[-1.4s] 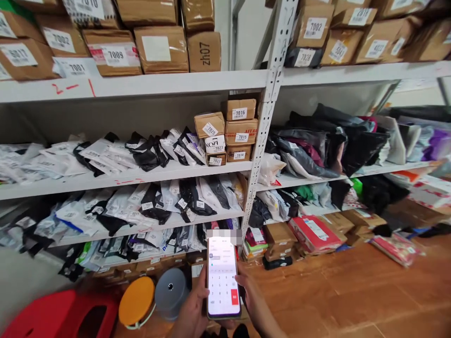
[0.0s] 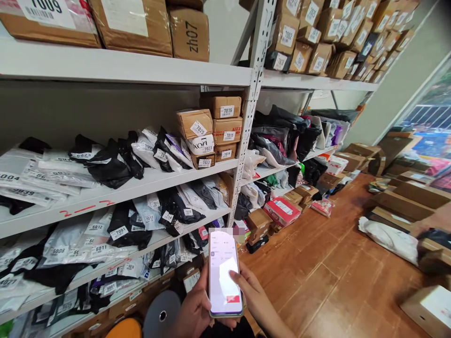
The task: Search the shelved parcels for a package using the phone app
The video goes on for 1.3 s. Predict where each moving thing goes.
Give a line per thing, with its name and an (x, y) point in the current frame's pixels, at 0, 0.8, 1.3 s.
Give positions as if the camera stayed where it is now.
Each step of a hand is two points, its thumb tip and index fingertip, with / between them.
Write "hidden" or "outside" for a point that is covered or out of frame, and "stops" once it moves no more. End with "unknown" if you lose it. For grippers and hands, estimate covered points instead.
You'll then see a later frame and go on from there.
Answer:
smartphone: (225, 273) (227, 269) (267, 255)
right hand: (231, 272)/(223, 262) (232, 257)/(223, 253) (276, 269)/(253, 247)

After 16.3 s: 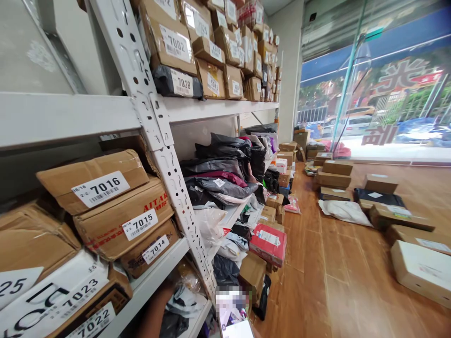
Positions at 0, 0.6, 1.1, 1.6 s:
smartphone: hidden hidden outside (179, 328)

